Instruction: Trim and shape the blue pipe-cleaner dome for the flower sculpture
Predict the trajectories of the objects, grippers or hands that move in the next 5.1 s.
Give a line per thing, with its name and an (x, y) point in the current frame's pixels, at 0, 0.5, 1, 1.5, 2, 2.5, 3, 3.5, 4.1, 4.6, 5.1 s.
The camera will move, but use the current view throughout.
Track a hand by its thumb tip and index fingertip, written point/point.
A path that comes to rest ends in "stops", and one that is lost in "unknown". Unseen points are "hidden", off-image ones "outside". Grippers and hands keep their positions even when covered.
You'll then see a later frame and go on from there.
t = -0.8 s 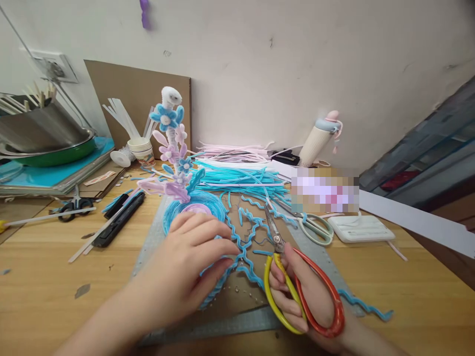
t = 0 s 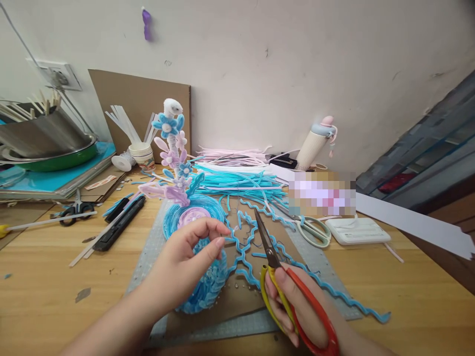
red and yellow handled scissors: (277, 269) (272, 277) (274, 294) (273, 294) (274, 296) (273, 294) (273, 291) (289, 249) (302, 257) (344, 282) (318, 297)
blue pipe-cleaner dome: (202, 279) (201, 278) (203, 276) (203, 265) (203, 266) (203, 265) (203, 265) (201, 269) stops
left hand: (225, 239)/(227, 240) (214, 230)/(210, 225) (219, 241)/(215, 239) (234, 260)/(237, 262) (234, 260)/(237, 263) (236, 261)/(239, 264) (237, 262)/(242, 263) (203, 225)/(206, 221) (224, 306)/(233, 303) (241, 298)/(249, 297) (254, 281)/(259, 280)
right hand: (273, 264)/(269, 296) (264, 276)/(266, 301) (277, 316)/(271, 315) (274, 308)/(270, 314) (271, 309)/(271, 316) (275, 310)/(270, 310) (274, 304)/(272, 313) (291, 237)/(284, 272) (308, 247)/(298, 285) (347, 271)/(335, 309) (303, 310)/(293, 309)

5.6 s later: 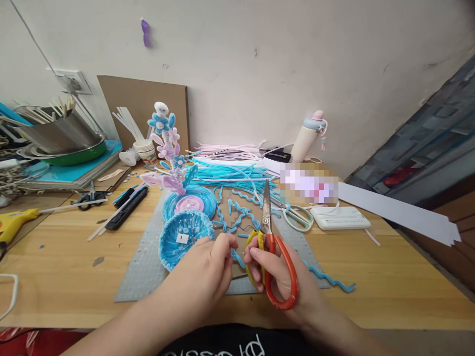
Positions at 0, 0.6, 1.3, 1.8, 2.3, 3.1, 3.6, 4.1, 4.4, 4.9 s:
red and yellow handled scissors: (269, 243) (269, 258) (257, 278) (259, 279) (259, 279) (280, 245) (282, 247) (267, 248) (273, 234) (270, 234)
left hand: (227, 258)/(237, 252) (211, 237)/(208, 245) (208, 241)/(211, 250) (221, 248)/(224, 258) (223, 249)/(225, 260) (207, 241)/(210, 246) (161, 249)/(161, 245) (168, 239)/(166, 237) (170, 228)/(166, 221) (163, 208)/(169, 216)
right hand: (250, 248)/(248, 257) (252, 267)/(263, 265) (243, 296)/(262, 295) (252, 289)/(258, 296) (253, 290)/(258, 297) (286, 237)/(274, 266) (289, 238)/(276, 269) (256, 251)/(263, 257) (276, 239)/(275, 235) (273, 239)/(272, 233)

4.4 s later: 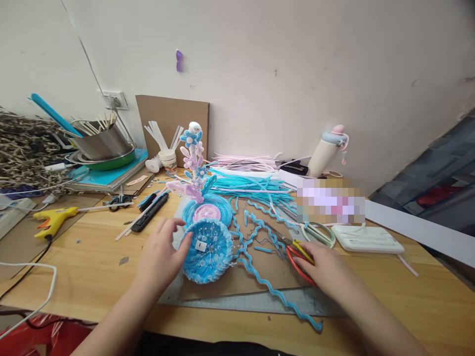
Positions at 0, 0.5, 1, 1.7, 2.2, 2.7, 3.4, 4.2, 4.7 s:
red and yellow handled scissors: (292, 249) (289, 248) (289, 248) (306, 235) (290, 273) (279, 292) (275, 287) (293, 242) (304, 258)
blue pipe-cleaner dome: (207, 251) (207, 249) (210, 256) (207, 257) (209, 252) (200, 250) (201, 250) (198, 255) (206, 228)
left hand: (193, 233)/(189, 226) (189, 214)/(193, 222) (191, 211)/(191, 210) (212, 229)/(207, 228) (226, 239)/(227, 243) (233, 244)/(234, 251) (240, 249)/(240, 258) (191, 246)/(184, 253) (167, 215)/(168, 212)
right hand: (296, 254)/(294, 250) (293, 254)/(290, 247) (293, 255)/(290, 248) (306, 241)/(304, 236) (288, 283)/(288, 284) (268, 307)/(284, 304) (263, 300)/(277, 303) (296, 245)/(297, 243) (277, 201)/(265, 194)

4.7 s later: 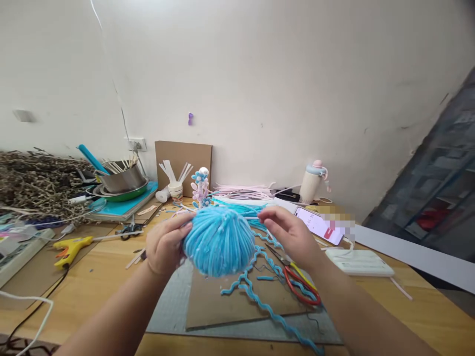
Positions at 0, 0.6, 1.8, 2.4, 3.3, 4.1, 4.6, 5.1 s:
blue pipe-cleaner dome: (219, 240) (208, 174) (202, 196) (204, 196) stops
left hand: (189, 237)/(191, 234) (182, 182)/(182, 179) (179, 201)/(182, 199) (181, 200)/(184, 198) stops
right hand: (264, 225)/(257, 221) (223, 189)/(213, 155) (242, 210)/(240, 188) (252, 206)/(246, 201) (252, 206)/(247, 204) (224, 226)/(223, 223) (205, 227)/(208, 209) (202, 227)/(201, 224)

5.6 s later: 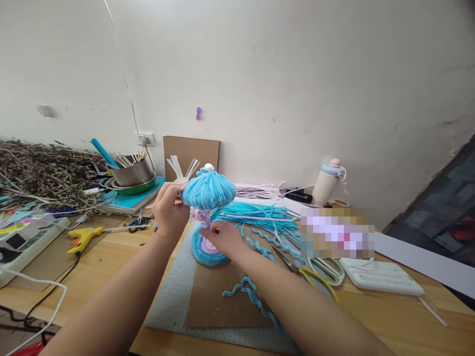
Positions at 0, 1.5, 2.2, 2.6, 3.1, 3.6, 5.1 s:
blue pipe-cleaner dome: (209, 190) (211, 189) (210, 190) (210, 192) (207, 191) (209, 197) (241, 240)
left hand: (186, 194)/(189, 193) (187, 194)/(190, 193) (186, 194)/(190, 193) (186, 194)/(190, 194) (184, 193)/(188, 192) (188, 198)/(190, 197) (229, 236)/(231, 223)
right hand: (200, 230)/(209, 233) (197, 217)/(196, 227) unknown

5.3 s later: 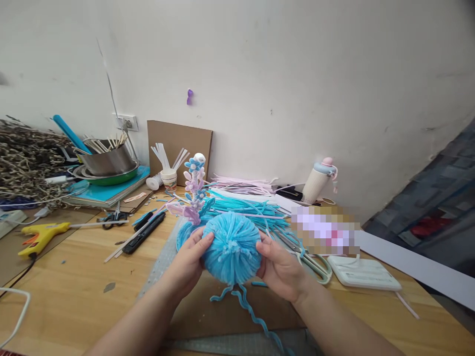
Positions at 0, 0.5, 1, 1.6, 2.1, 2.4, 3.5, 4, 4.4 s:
blue pipe-cleaner dome: (232, 248) (223, 285) (233, 261) (236, 257) (236, 260) (235, 261) (235, 266) (234, 274) (235, 273)
left hand: (216, 234)/(224, 226) (217, 244)/(219, 237) (230, 269)/(227, 231) (227, 261)/(223, 228) (226, 260)/(224, 229) (226, 259)/(224, 232) (228, 269)/(231, 238) (226, 274)/(236, 251) (228, 272)/(234, 251)
right hand: (253, 246)/(243, 232) (244, 280)/(224, 256) (249, 259)/(234, 240) (248, 259)/(236, 244) (243, 262)/(234, 239) (242, 263)/(234, 238) (244, 267)/(232, 243) (242, 281)/(231, 253) (241, 280)/(231, 254)

